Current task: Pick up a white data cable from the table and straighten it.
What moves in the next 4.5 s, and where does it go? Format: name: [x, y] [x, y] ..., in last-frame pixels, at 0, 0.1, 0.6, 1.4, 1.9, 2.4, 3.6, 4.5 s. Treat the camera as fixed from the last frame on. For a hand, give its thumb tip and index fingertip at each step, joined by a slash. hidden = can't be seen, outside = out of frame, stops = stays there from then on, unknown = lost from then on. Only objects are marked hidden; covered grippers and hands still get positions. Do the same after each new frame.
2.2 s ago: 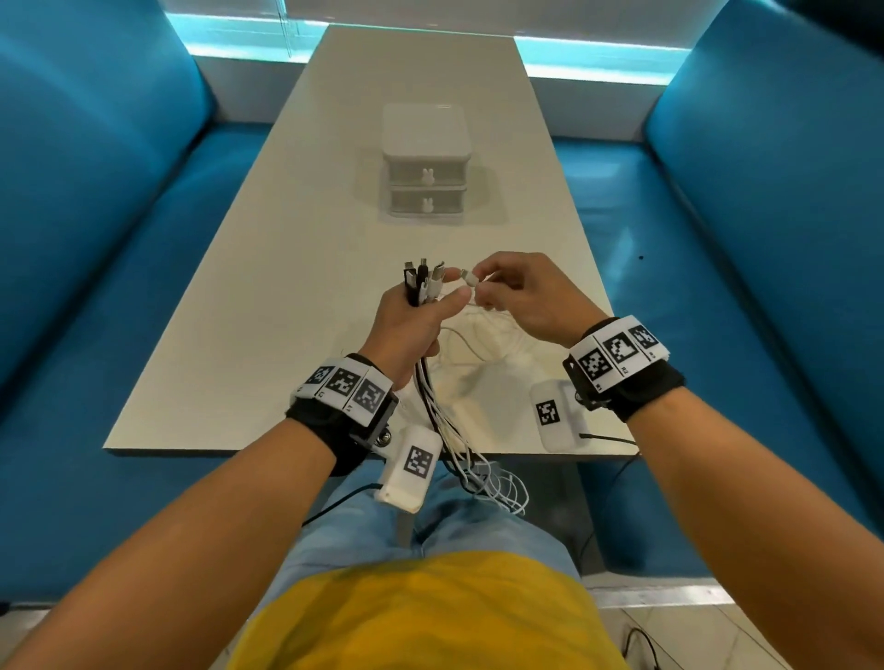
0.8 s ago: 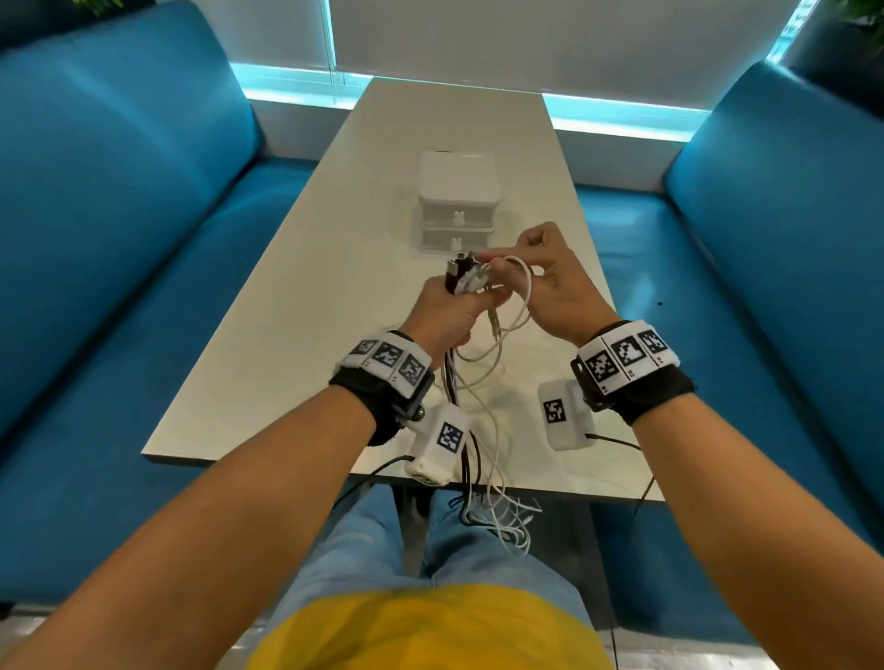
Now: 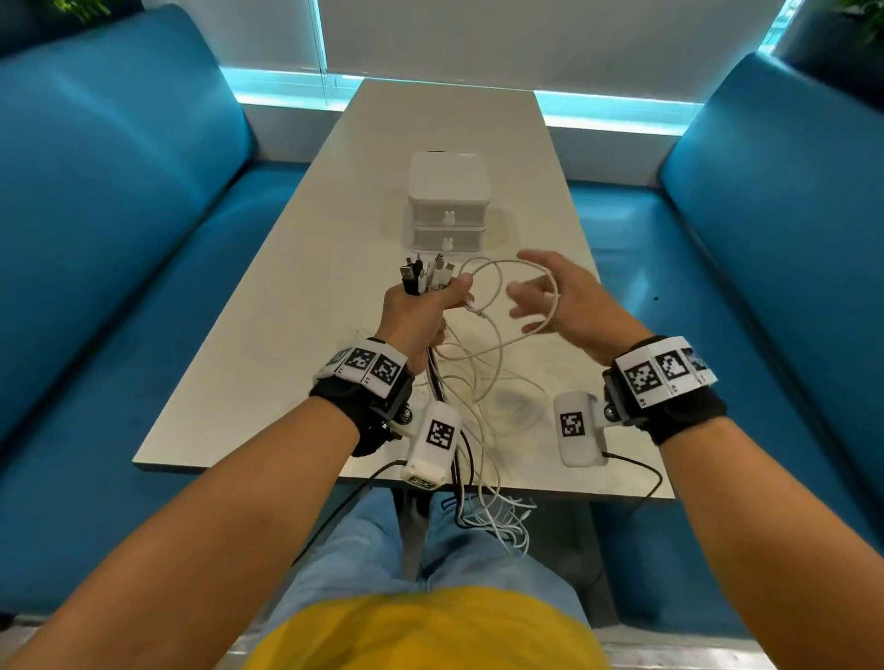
bundle of black and white cables: [437, 380] [446, 377] [437, 381] [438, 380] [426, 384] [430, 375] [441, 400] [462, 407]
left hand: [467, 278]/[459, 290] [480, 276]/[471, 289] [464, 274]/[455, 282] [468, 285]/[460, 293] [487, 293]/[475, 298] [473, 280]/[462, 290] [509, 325]/[501, 337] [507, 309]/[515, 331]
right hand: [504, 289]/[506, 265] [481, 311]/[484, 304] [491, 298]/[482, 292] [498, 302]/[503, 311] [515, 301]/[513, 313] [533, 285]/[529, 298] [539, 244]/[537, 244] [562, 276]/[560, 259]

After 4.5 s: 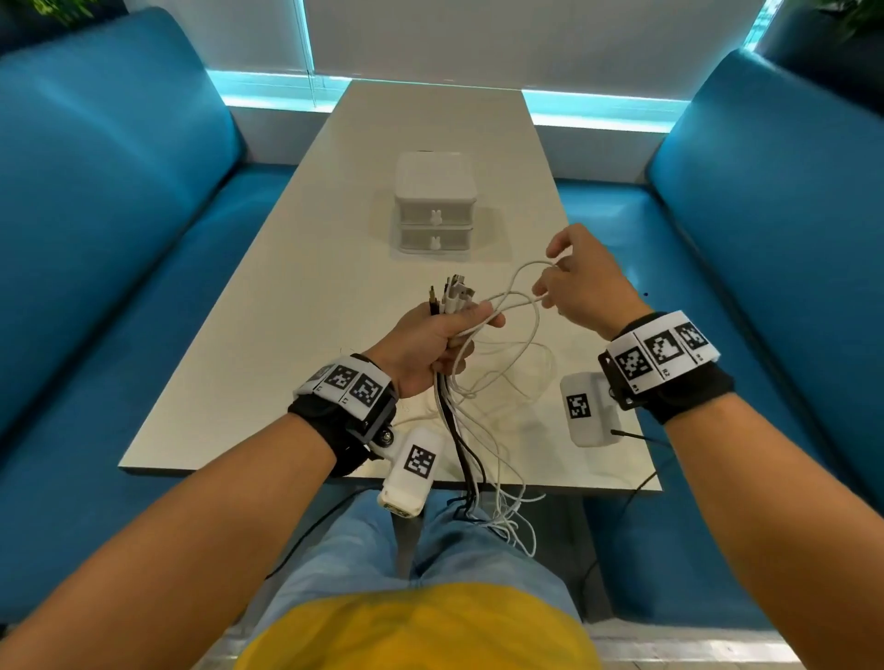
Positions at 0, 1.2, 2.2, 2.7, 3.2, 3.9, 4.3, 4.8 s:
bundle of black and white cables: [447, 403] [427, 404] [535, 453] [691, 500] [716, 516] [611, 464] [513, 375] [386, 436]
white data cable: [514, 304] [542, 275] [694, 606] hidden hidden hidden hidden hidden
white data cable: [525, 370] [525, 370] [525, 370] [525, 370] [525, 370] [525, 370] [525, 370] [445, 413]
left hand: [490, 305]/[498, 327] [488, 323]/[485, 340] [690, 434]/[654, 453] [837, 433]/[819, 459] [800, 420]/[797, 437] [688, 381]/[692, 403] [487, 231]/[490, 289] [368, 323]/[376, 330]
right hand: [545, 272]/[543, 255] [597, 176]/[596, 191] [730, 428]/[730, 437] [692, 526]/[677, 441] [749, 478]/[747, 451] [709, 264]/[641, 278] [538, 346]/[501, 400] [438, 369]/[428, 367]

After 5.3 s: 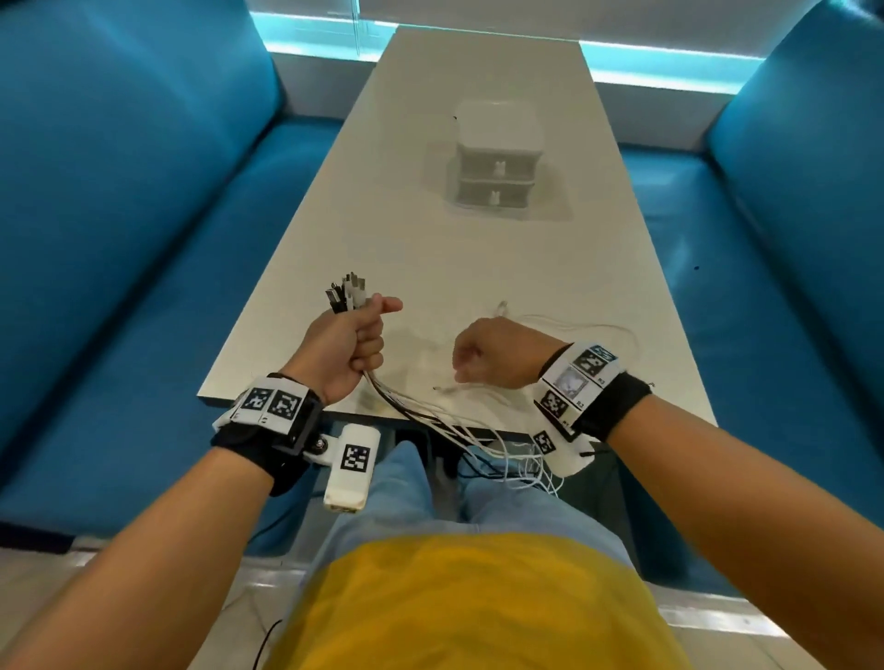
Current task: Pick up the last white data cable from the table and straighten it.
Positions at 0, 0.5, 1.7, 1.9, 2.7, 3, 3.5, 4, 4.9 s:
bundle of black and white cables: [407, 406] [414, 406] [703, 417] [702, 446] [675, 438] [650, 432] [636, 418] [631, 370] [598, 404]
white data cable: [566, 332] [576, 321] [769, 525] [808, 555] hidden hidden hidden hidden hidden
left hand: [378, 298]/[397, 307] [404, 307]/[415, 311] [844, 312]/[805, 316] [836, 361]/[846, 382] [756, 360]/[761, 343] [713, 338]/[700, 319] [752, 345]/[739, 348] [658, 256]/[642, 295] [612, 303]/[622, 324]
right hand: [457, 370]/[462, 370] [476, 299]/[486, 309] [682, 545]/[721, 556] [713, 549]/[720, 494] [731, 250]/[668, 307] [675, 266]/[643, 324] [854, 197]/[711, 203] [651, 316]/[588, 367] [578, 259]/[598, 304]

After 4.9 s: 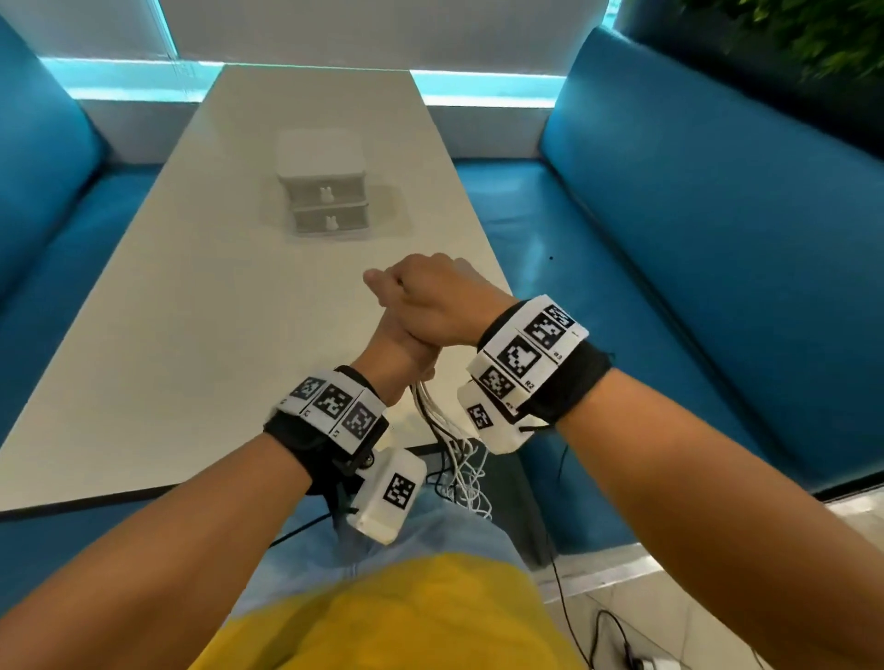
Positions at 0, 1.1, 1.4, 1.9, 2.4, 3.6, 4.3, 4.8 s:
bundle of black and white cables: [428, 406] [405, 293] [483, 342] [525, 299] [569, 304] [595, 413] [542, 302] [465, 295]
left hand: [428, 306]/[434, 325] [405, 215]/[395, 248] [408, 215]/[396, 193] [468, 252]/[435, 301] [533, 238]/[510, 283] [623, 362]/[603, 394] [537, 298]/[531, 278] [508, 318]/[489, 313]
right hand: [371, 271]/[404, 311] [402, 293]/[427, 338] [417, 289]/[448, 326] [452, 233]/[489, 276] [567, 300]/[565, 351] [588, 404]/[578, 345] [514, 216]/[510, 261] [440, 206]/[453, 224]

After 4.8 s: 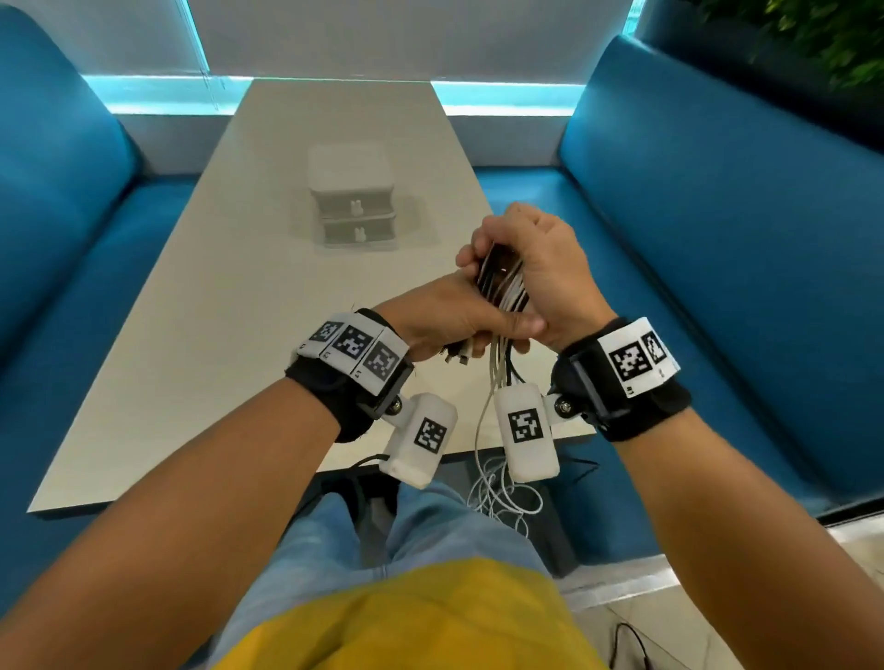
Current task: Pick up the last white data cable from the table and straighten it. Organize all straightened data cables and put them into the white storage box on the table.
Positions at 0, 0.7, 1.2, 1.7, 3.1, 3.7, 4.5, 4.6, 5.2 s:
bundle of black and white cables: [501, 311] [476, 324] [461, 337] [449, 348] [348, 338] [351, 308] [370, 325] [372, 323] [388, 307]
left hand: [542, 333]/[524, 328] [521, 326]/[507, 340] [509, 329]/[472, 358] [475, 366]/[485, 363] [330, 285]/[348, 298] [398, 307]/[383, 340] [409, 345]/[413, 361] [415, 329]/[398, 351] [406, 327]/[385, 345]
right hand: [478, 226]/[492, 245] [477, 174]/[471, 247] [491, 175]/[485, 253] [461, 176]/[465, 262] [358, 332]/[353, 326] [364, 301]/[357, 307] [364, 312]/[373, 307] [365, 311]/[375, 305] [388, 322]/[408, 294]

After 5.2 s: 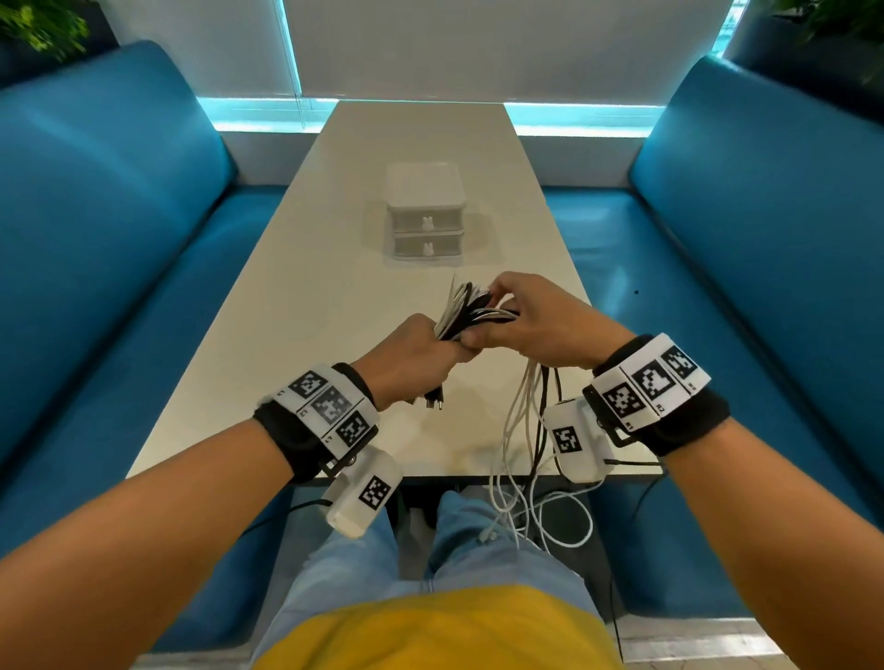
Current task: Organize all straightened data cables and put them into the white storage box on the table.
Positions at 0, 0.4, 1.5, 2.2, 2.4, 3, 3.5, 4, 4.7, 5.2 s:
bundle of black and white cables: [459, 323] [450, 321] [486, 332] [473, 340] [464, 337] [455, 343] [434, 322] [400, 324] [646, 331] [686, 321]
left hand: [474, 345]/[452, 361] [487, 356]/[454, 359] [516, 388]/[490, 376] [500, 379]/[504, 384] [485, 376]/[465, 383] [485, 375]/[498, 358] [477, 306]/[463, 338] [393, 253]/[396, 293] [674, 269]/[661, 307] [762, 264]/[741, 306]
right hand: [458, 338]/[478, 312] [449, 310]/[449, 235] [446, 272]/[459, 275] [454, 223]/[458, 292] [438, 240]/[447, 282] [430, 212]/[446, 295] [456, 239]/[433, 235] [418, 382]/[434, 409] [701, 466]/[719, 505] [679, 621]/[681, 642]

